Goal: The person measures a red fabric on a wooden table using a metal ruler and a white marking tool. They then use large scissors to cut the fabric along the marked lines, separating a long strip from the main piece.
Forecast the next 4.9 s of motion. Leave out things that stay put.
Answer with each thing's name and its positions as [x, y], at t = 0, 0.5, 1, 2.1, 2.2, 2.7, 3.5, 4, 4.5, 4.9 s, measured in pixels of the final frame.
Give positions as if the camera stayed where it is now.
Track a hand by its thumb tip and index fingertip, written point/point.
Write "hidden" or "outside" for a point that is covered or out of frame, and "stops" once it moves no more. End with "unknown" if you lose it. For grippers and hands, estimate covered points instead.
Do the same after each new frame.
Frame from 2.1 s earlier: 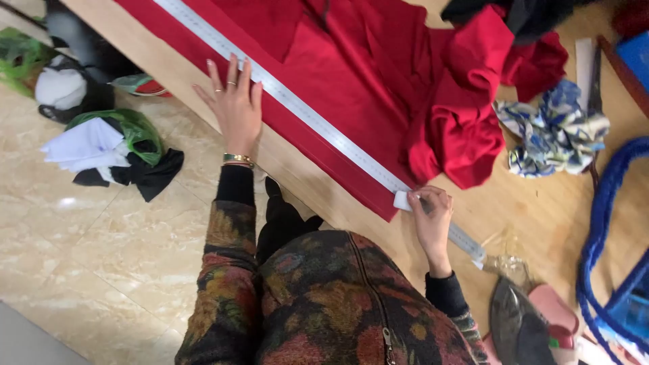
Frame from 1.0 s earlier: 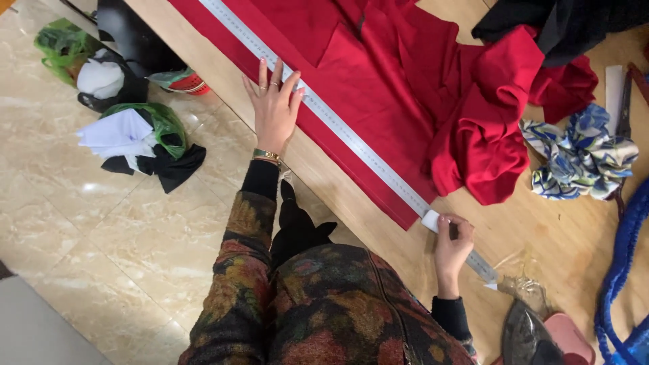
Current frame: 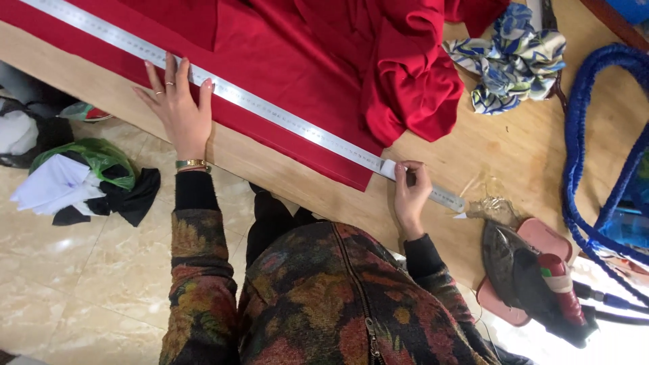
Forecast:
long metal ruler: [243, 99] [244, 100] [261, 102] [260, 100] [260, 100] [260, 102] [261, 102] [257, 98] [249, 92] [239, 84]
white tailor's chalk: [389, 169] [390, 169] [392, 170] [390, 170] [392, 170] [407, 168] [405, 168] [403, 169] [386, 130] [210, 60]
left hand: [209, 77]/[188, 59] [209, 78]/[188, 60] [211, 78]/[189, 61] [210, 77]/[184, 57] [211, 77]/[186, 57] [213, 73]/[188, 53] [214, 73]/[190, 53] [211, 76]/[183, 54] [185, 70]/[163, 52] outside
right hand: [400, 165]/[400, 167] [402, 165]/[401, 168] [403, 166]/[404, 167] [403, 165]/[403, 168] [404, 165]/[403, 168] [422, 163]/[418, 167] [415, 162]/[414, 164] [415, 163]/[414, 166] [400, 120]/[398, 128] [214, 60]/[210, 58]

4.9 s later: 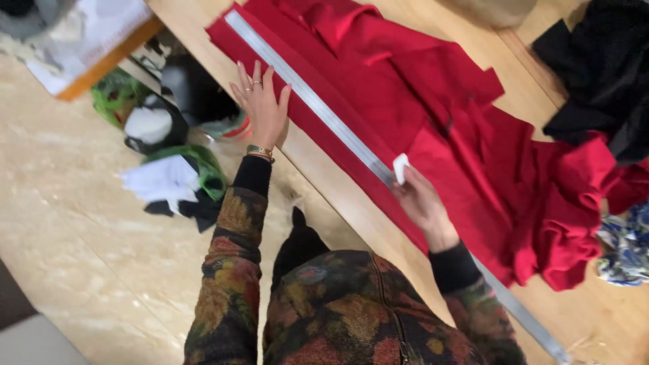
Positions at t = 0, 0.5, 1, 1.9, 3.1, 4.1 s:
long metal ruler: [383, 172] [367, 163] stops
white tailor's chalk: [401, 167] [287, 39] [245, 9] [360, 112] [451, 212] [510, 272]
left hand: [288, 84]/[272, 67] [270, 55]/[246, 27] [278, 67]/[247, 30] [287, 70]/[271, 46] [436, 260]/[438, 230] [473, 315]/[484, 288]
right hand: [405, 169]/[400, 165] [284, 38]/[293, 37] [246, 14]/outside [360, 115]/[356, 104] [449, 216]/[449, 200] [508, 274]/[505, 261]

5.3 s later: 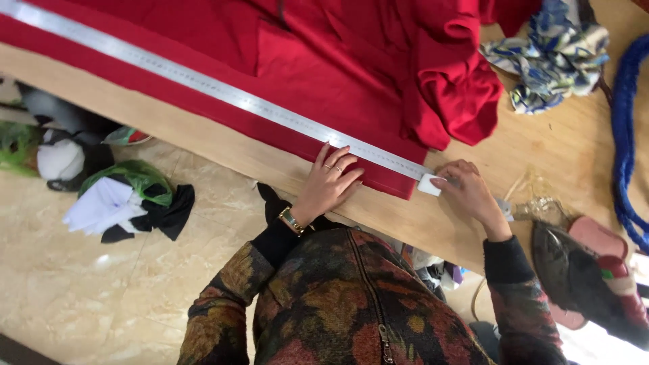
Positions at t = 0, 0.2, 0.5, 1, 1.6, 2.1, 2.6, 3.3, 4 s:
long metal ruler: [243, 101] [260, 107] [267, 95] outside outside outside [431, 14] stops
white tailor's chalk: [430, 185] [430, 182] [440, 164] [537, 74] [520, 72] [518, 78] [457, 151] [455, 154] [454, 155]
left hand: [361, 182]/[362, 172] [363, 180]/[362, 172] [361, 183]/[359, 174] [358, 177]/[354, 169] [356, 176]/[351, 173] [353, 177]/[350, 172] [357, 175]/[351, 167] [371, 196]/[369, 182] [370, 198]/[371, 181]
right hand: [433, 181]/[438, 179] [432, 178]/[438, 178] [446, 160]/[444, 163] [549, 69]/[543, 79] [526, 66]/[522, 72] [530, 74]/[525, 81] [463, 150]/[462, 155] stops

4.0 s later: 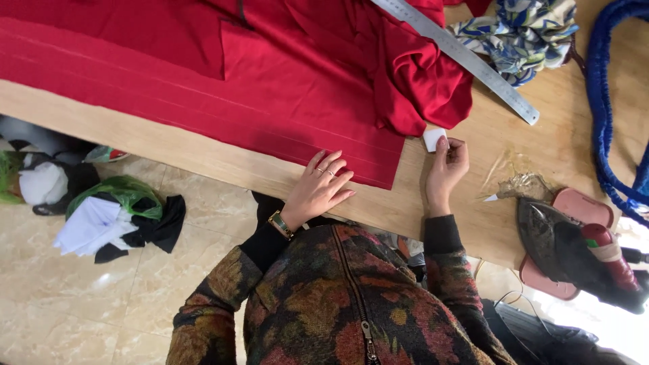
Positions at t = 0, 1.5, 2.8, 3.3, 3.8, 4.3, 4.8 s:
white tailor's chalk: [434, 139] outside hidden hidden hidden hidden hidden
large tailor's scissors: outside outside outside [596, 5] [506, 171] [471, 195] [479, 187]
left hand: [355, 190]/[353, 173] [362, 173]/[349, 153] [359, 171]/[340, 155] [366, 162]/[348, 151] [385, 207]/[377, 197] [399, 205]/[404, 198] [380, 189]/[375, 184]
right hand: [444, 138]/[443, 142] outside [583, 33]/[595, 5] [590, 38]/[611, 16] [557, 191]/[510, 202] [507, 202]/[473, 208] [517, 185]/[481, 196]

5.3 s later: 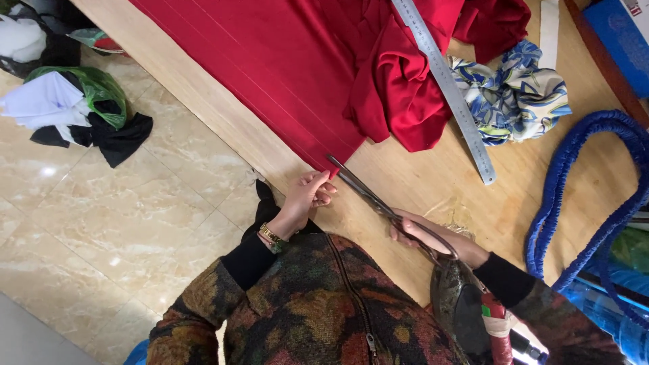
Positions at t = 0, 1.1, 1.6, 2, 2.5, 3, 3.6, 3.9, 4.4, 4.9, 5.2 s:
large tailor's scissors: [390, 214] [373, 207] [352, 185] [347, 182] [340, 169] [328, 164] [330, 158] [307, 141] [304, 144] [293, 130] [280, 121]
narrow red fabric strip: hidden [327, 175] [321, 171] [319, 168] [314, 165] [309, 164] [297, 162] [292, 157] [290, 154] [288, 152] [286, 151]
left hand: [329, 171]/[330, 176] [331, 175]/[332, 178] [331, 178]/[330, 181] [332, 179]/[331, 181] [332, 181]/[332, 183] [332, 181]/[331, 182] [325, 187]/[325, 189] [326, 189]/[328, 190] stops
right hand: [404, 220]/[382, 229] [371, 210]/[370, 223] [356, 188]/[356, 209] [350, 183]/[349, 204] [341, 172]/[338, 189] [325, 165]/[335, 188] [329, 160]/[335, 186] [306, 141]/[313, 168] [299, 145]/[309, 165] [286, 128]/[295, 152] [271, 114]/[282, 141]

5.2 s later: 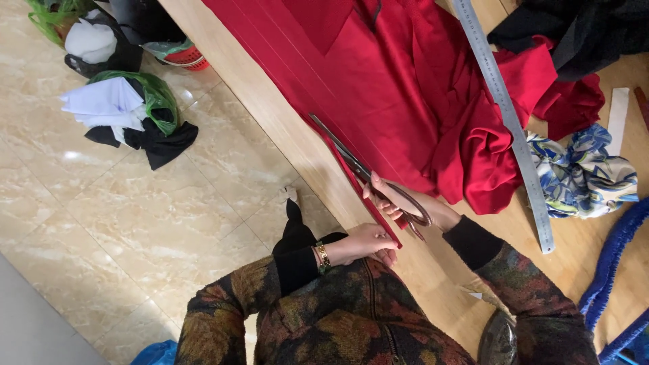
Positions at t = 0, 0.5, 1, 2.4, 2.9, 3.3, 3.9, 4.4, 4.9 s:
large tailor's scissors: [362, 172] [362, 170] [358, 162] [326, 121] [314, 106] [302, 91] [311, 96] [316, 110] [292, 87]
narrow red fabric strip: [367, 203] [365, 197] [350, 176] [346, 168] [342, 162] [340, 160] [334, 163] [294, 123] [265, 100]
left hand: [400, 245]/[397, 245] [356, 174]/[350, 176] [322, 135]/[318, 132] [321, 135]/[317, 133] [320, 133]/[317, 131] [319, 134]/[315, 132] [313, 131]/[308, 129] [273, 72]/[249, 55] [254, 70]/[251, 66]
right hand: [369, 174]/[371, 197] [368, 175]/[371, 199] [363, 168]/[361, 189] [331, 125]/[336, 149] [317, 111]/[326, 136] [308, 96]/[316, 122] [320, 101]/[326, 127] [330, 110]/[324, 147] [306, 82]/[298, 120]

